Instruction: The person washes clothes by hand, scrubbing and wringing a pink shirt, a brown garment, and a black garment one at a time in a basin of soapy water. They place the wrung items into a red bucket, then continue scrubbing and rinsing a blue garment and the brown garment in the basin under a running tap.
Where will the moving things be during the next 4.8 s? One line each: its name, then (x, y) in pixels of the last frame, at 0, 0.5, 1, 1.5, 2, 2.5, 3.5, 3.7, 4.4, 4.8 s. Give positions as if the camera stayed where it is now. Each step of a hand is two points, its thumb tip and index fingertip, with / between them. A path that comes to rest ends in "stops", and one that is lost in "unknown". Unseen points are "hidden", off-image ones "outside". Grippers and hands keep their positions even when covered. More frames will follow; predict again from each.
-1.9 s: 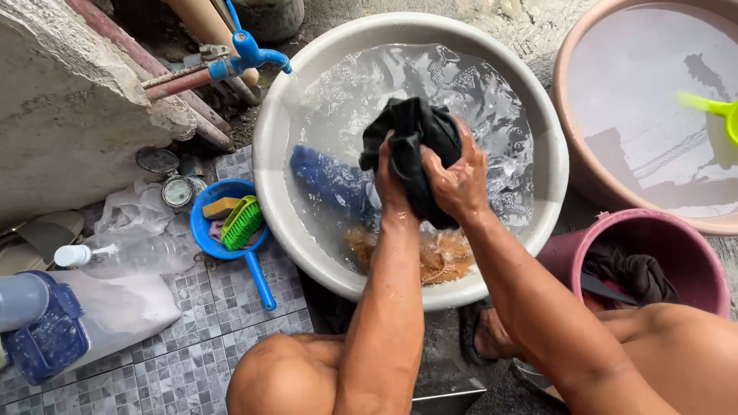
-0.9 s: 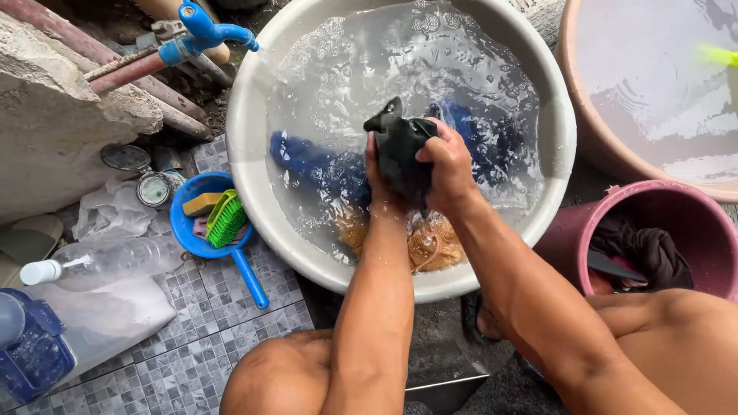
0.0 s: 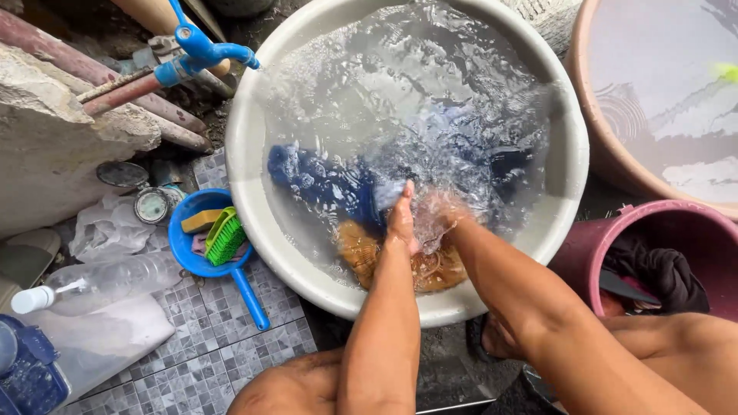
black garment: (431, 187) (412, 130) (436, 162) (392, 173) (418, 154) (422, 162) (427, 173) (436, 204) (432, 163) (434, 195)
left hand: (406, 184)/(413, 184) (381, 143)/(412, 129) (412, 176)/(394, 179) (388, 157)/(396, 142) (416, 190)/(385, 156) (407, 189)/(405, 181) (427, 225)/(407, 189) (427, 222)/(405, 198) (415, 173)/(403, 161) (427, 227)/(411, 191)
right hand: (413, 200)/(415, 176) (409, 146)/(416, 124) (424, 208)/(420, 178) (410, 182)/(404, 174) (448, 162)/(445, 127) (422, 186)/(415, 172) (426, 197)/(413, 173) (422, 186)/(416, 171) (455, 152)/(457, 145) (430, 215)/(418, 180)

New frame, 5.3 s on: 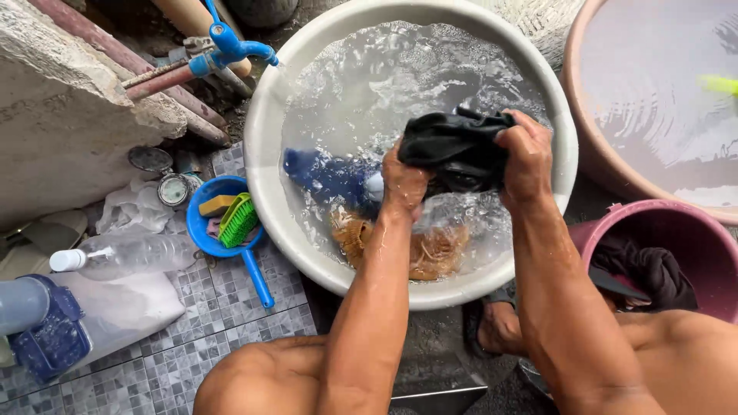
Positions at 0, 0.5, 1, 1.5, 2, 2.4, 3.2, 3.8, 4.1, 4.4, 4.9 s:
black garment: (458, 150) (447, 131) (448, 164) (430, 222) (443, 214) (454, 205) (548, 210) (588, 209) (617, 243) stops
left hand: (444, 157)/(436, 134) (441, 172)/(440, 124) (438, 150)/(451, 144) (474, 190)/(477, 203) (492, 248)/(492, 253) (516, 180)/(516, 188) (593, 187)/(606, 203) (602, 263)/(594, 225) (592, 249)/(581, 230) (504, 227)/(495, 217) (403, 207)/(399, 192)
right hand: (495, 134)/(488, 134) (480, 108)/(480, 100) (484, 130)/(476, 134) (422, 251)/(448, 248) (442, 300)/(443, 288) (469, 249)/(492, 242) (597, 264)/(663, 233) (600, 285)/(634, 263) (589, 278)/(603, 255) (505, 258)/(513, 234) (427, 224)/(424, 200)

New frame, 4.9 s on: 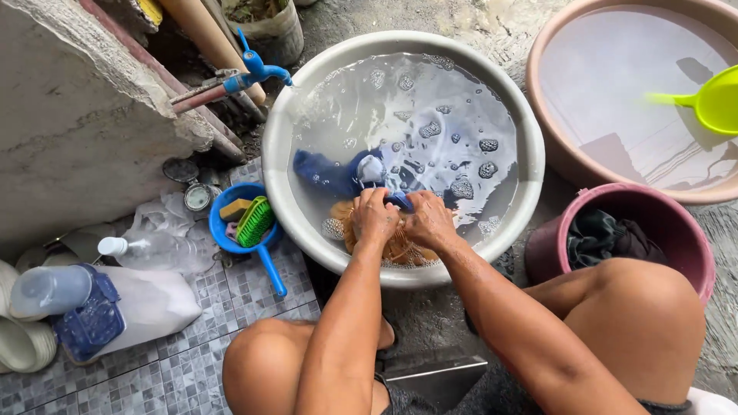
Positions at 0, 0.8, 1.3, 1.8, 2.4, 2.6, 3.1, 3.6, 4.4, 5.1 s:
brown garment: (386, 236) (401, 197) (411, 152) (430, 181) (398, 176) (399, 160) (418, 138) (395, 155) (417, 182) (407, 138)
left hand: (391, 206)/(387, 195) (371, 183)/(346, 181) (392, 132)/(402, 138) (403, 225)/(403, 213) (385, 183)/(398, 189) (376, 155)/(389, 144) (455, 124)/(459, 144) (347, 183)/(343, 187) (393, 185)/(380, 175) (425, 146)/(418, 149)
right hand: (412, 219)/(408, 199) (408, 172)/(406, 174) (432, 138)/(433, 140) (418, 220)/(415, 192) (411, 168)/(395, 159) (431, 155)/(425, 151) (403, 172)/(395, 170) (417, 113)/(423, 117) (456, 224)/(460, 218) (402, 162)/(399, 164)

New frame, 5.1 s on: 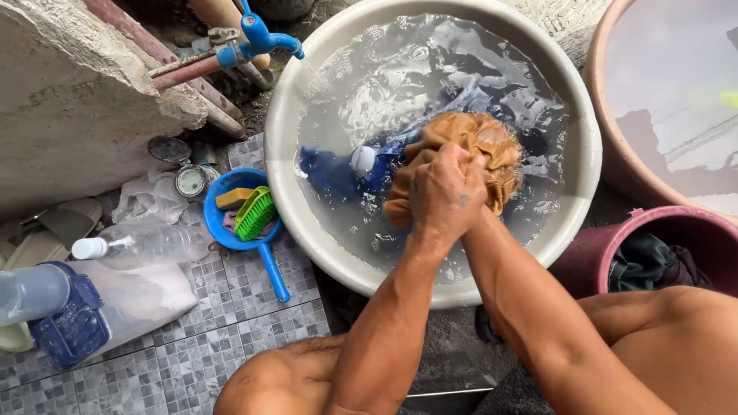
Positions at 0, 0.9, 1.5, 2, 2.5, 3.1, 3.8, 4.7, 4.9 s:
brown garment: (461, 159) (453, 175) (435, 200) (447, 177) (438, 166) (446, 188) (457, 161) (444, 159) (436, 143)
left hand: (480, 163)/(467, 163) (386, 169)/(366, 147) (432, 196)/(419, 178) (415, 160)/(412, 149) (388, 175)/(381, 156) (402, 176)/(399, 177) (435, 160)/(416, 141) (419, 172)/(417, 158) (439, 149)/(413, 127)
right hand: (435, 166)/(431, 165) (518, 141)/(527, 139) (444, 212)/(444, 188) (462, 159)/(483, 127) (474, 167)/(480, 156) (465, 159)/(454, 148) (505, 142)/(501, 131) (458, 156)/(447, 138) (451, 144)/(449, 122)

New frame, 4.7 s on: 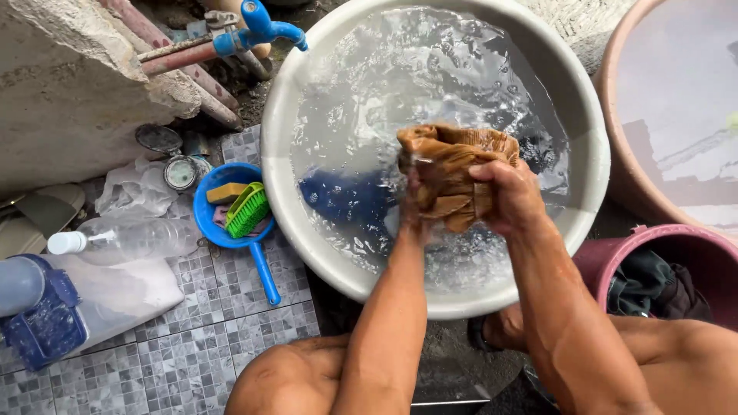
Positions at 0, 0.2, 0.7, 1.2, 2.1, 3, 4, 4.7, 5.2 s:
brown garment: (455, 171) (451, 156) (462, 172) (450, 190) (484, 184) (449, 206) (526, 152) (439, 209) (485, 195)
left hand: (428, 183)/(424, 165) (453, 162)/(425, 135) (432, 195)/(413, 154) (427, 172)/(422, 165) (465, 206)/(462, 179) (424, 221)/(422, 217) (525, 87)/(509, 95) (441, 202)/(432, 181) (486, 223)/(454, 159)
right hand: (475, 171)/(462, 150) (470, 161)/(468, 135) (481, 171)/(494, 154) (477, 182)/(466, 174) (536, 131)/(529, 111) (453, 217)/(459, 214) (609, 82)/(596, 43) (444, 230)/(443, 211) (509, 168)/(504, 155)

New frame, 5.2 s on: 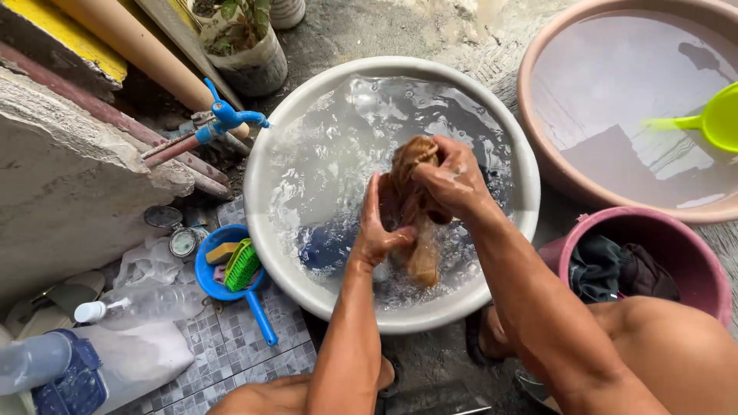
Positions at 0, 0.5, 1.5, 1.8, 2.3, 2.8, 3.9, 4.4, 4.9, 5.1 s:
brown garment: (415, 202) (433, 157) (410, 186) (415, 189) (401, 199) (413, 213) (443, 216) (485, 206) (630, 232) (579, 241)
left hand: (425, 226)/(389, 178) (382, 143)/(387, 130) (377, 180)/(380, 162) (360, 174)/(381, 153) (371, 169)/(403, 169) (438, 202)/(439, 207) (465, 229)/(467, 219) (504, 179)/(497, 190) (625, 179)/(606, 179) (575, 209)/(555, 206)
right hand: (422, 174)/(418, 164) (498, 175)/(496, 155) (484, 196)/(435, 185) (465, 165)/(440, 156) (402, 213)/(414, 206) (373, 284)/(373, 267) (383, 250)/(377, 237) (450, 269)/(456, 256) (609, 254)/(658, 241) (558, 280)/(585, 248)

